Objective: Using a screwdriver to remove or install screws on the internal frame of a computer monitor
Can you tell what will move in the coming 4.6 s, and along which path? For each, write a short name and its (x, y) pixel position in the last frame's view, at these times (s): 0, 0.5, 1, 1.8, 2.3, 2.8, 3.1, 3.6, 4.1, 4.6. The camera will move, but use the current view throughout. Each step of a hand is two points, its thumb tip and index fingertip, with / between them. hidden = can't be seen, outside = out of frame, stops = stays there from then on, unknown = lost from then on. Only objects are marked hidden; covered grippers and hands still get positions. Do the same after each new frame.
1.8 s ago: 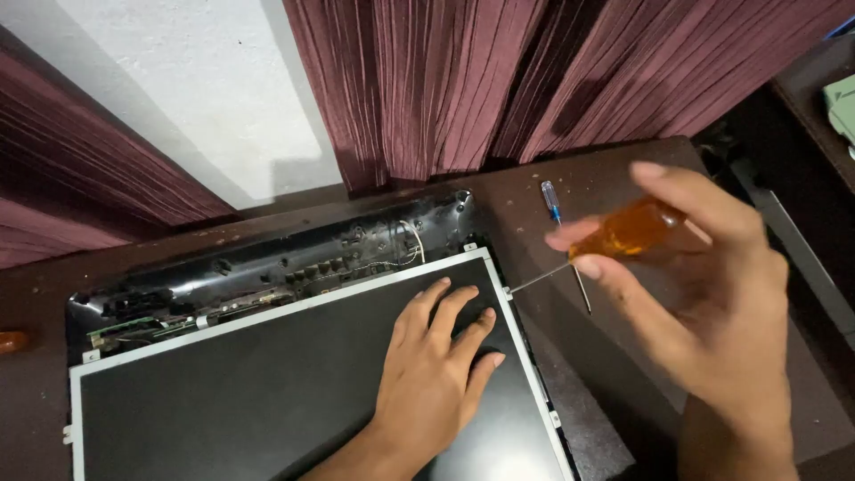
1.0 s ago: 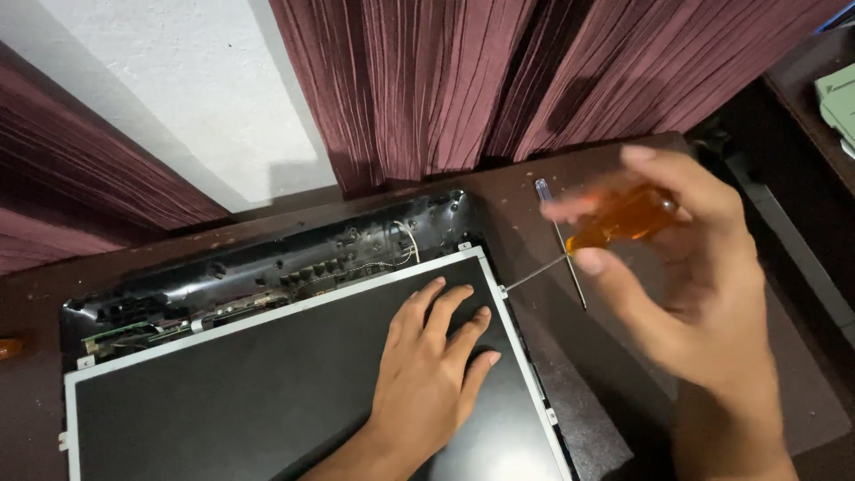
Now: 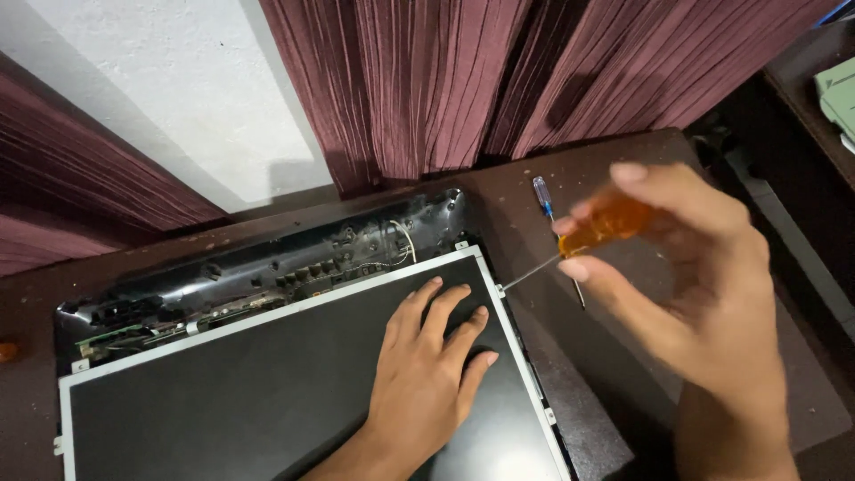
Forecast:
right hand: (568, 269)/(621, 173) (604, 252)/(620, 176) (601, 253)/(633, 162) (563, 271)/(618, 182) (566, 261)/(634, 186) (555, 270)/(625, 175) (579, 258)/(647, 162) (582, 278)/(638, 179) (576, 264)/(659, 161) (566, 267)/(607, 170)

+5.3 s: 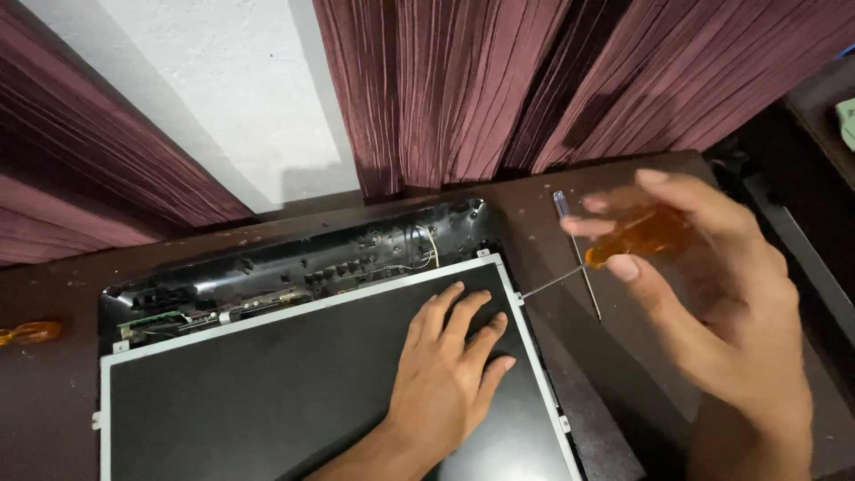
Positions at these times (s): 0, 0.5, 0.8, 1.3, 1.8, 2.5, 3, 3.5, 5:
right hand: (618, 263)/(642, 180) (592, 268)/(649, 192) (601, 280)/(672, 199) (607, 282)/(637, 193) (609, 280)/(637, 188) (580, 272)/(633, 195) (586, 269)/(644, 195) (580, 285)/(637, 206) (611, 259)/(630, 183)

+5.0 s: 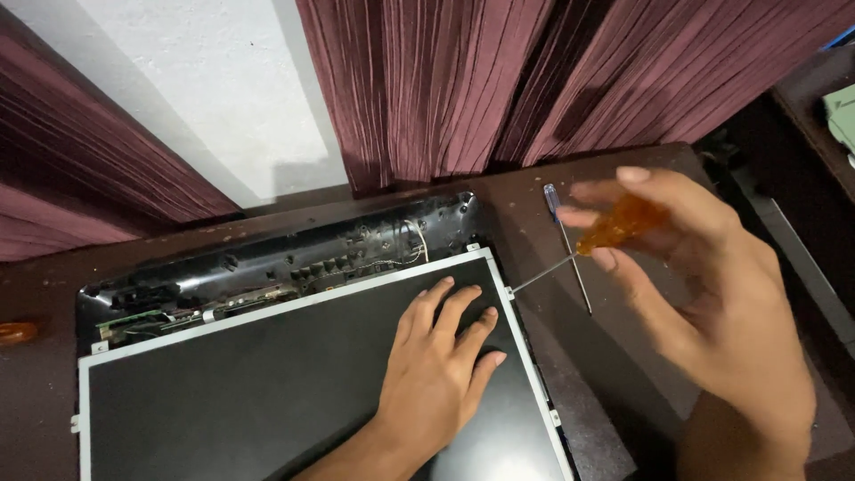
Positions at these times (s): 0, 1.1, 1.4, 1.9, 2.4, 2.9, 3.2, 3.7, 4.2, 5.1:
long orange-handled screwdriver: (605, 231) (707, 229) outside outside outside outside outside (816, 232) (669, 217) (632, 241)
small dark screw: hidden hidden hidden hidden hidden (701, 309) (692, 298) (616, 296) (495, 322) (492, 342)
left hand: (500, 353)/(492, 316) (501, 354)/(492, 318) (497, 356)/(491, 316) (490, 353)/(486, 314) (490, 354)/(487, 312) (490, 352)/(488, 315) (496, 352)/(489, 316) (496, 350)/(492, 316) (487, 349)/(479, 328) (488, 352)/(488, 351)
right hand: (603, 256)/(623, 178) (661, 237)/(715, 223) outside outside outside outside outside outside (704, 196)/(720, 165) (660, 218)/(667, 193)

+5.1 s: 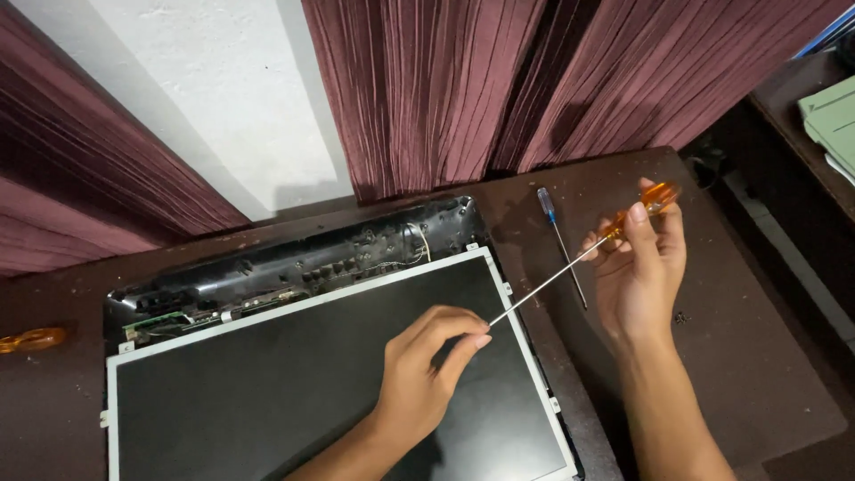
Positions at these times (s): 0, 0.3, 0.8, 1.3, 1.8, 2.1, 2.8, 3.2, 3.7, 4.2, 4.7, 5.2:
long orange-handled screwdriver: (613, 231) (633, 232) (632, 259) (636, 268) (624, 290) (599, 260) (591, 250) (588, 247) (587, 248) (584, 246) (578, 244) (601, 236)
small dark screw: (488, 327) (494, 317) (461, 322) (456, 321) (433, 307) (425, 304) (427, 297) (433, 291) (428, 300) (430, 297) (430, 299) (432, 292)
left hand: (484, 335)/(484, 333) (473, 325)/(474, 321) (460, 328)/(448, 327) (457, 327)/(442, 327) (436, 314)/(412, 319) (435, 308)/(412, 307) (450, 312)/(410, 290) (431, 308)/(424, 296) (427, 306)/(424, 301) (431, 304)/(428, 301) (438, 303)/(433, 296) (455, 301)/(441, 281)
right hand: (636, 208)/(643, 186) (660, 214)/(668, 192) (666, 246)/(691, 220) (673, 255)/(701, 225) (643, 287)/(697, 257) (615, 254)/(648, 236) (612, 240)/(620, 235) (607, 236)/(619, 233) (602, 241)/(619, 226) (598, 237)/(613, 224) (593, 236)/(611, 223) (622, 225)/(628, 220)

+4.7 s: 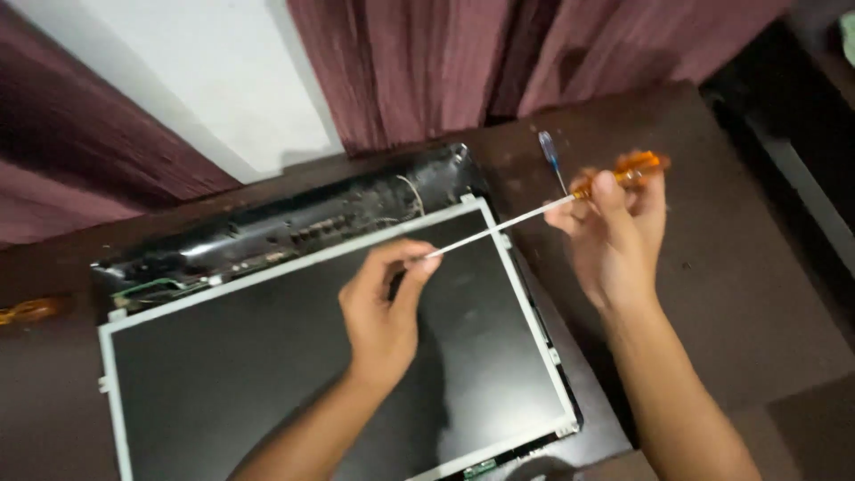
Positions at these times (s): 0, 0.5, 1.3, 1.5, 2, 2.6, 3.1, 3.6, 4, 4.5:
long orange-handled screwdriver: (583, 191) (609, 180) (674, 173) (707, 181) (780, 219) (707, 232) (690, 245) (683, 254) (668, 273) (674, 272)
opened computer monitor: (314, 330) (314, 330) (337, 367) (334, 348) stops
small dark screw: (423, 257) (425, 249) (494, 278) (523, 318) (536, 295) (551, 276) (546, 280) (546, 276) (547, 274) (540, 279)
left hand: (432, 261)/(426, 254) (450, 258)/(434, 237) (524, 386)/(502, 307) (524, 390)/(503, 310) (526, 390)/(503, 306) stops
right hand: (600, 181)/(620, 166) (633, 166)/(639, 161) (713, 155)/(708, 126) (744, 164)/(744, 102) (846, 205)/(799, 195) (729, 238)/(750, 191) (702, 259)/(711, 220) (683, 271)/(687, 252) (646, 294)/(737, 239) (672, 291)/(789, 256)

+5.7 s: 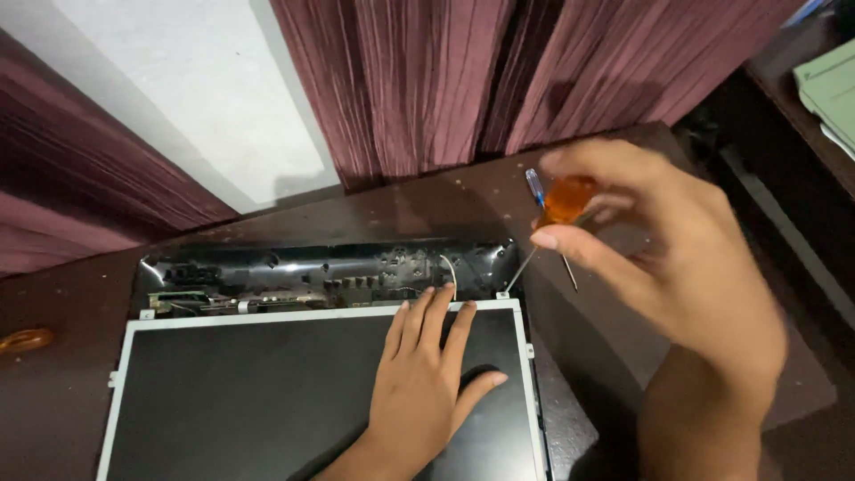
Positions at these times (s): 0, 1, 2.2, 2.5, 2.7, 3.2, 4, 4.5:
long orange-handled screwdriver: (558, 210) (578, 231) (591, 217) (589, 205) (574, 222) (558, 231) (574, 232) (569, 240)
right hand: (540, 244)/(564, 169) (543, 259)/(565, 186) (593, 236)/(615, 130) (553, 221)/(586, 162) (585, 241)/(583, 149) (565, 250)/(557, 172) (549, 253)/(578, 190) (555, 264)/(575, 201)

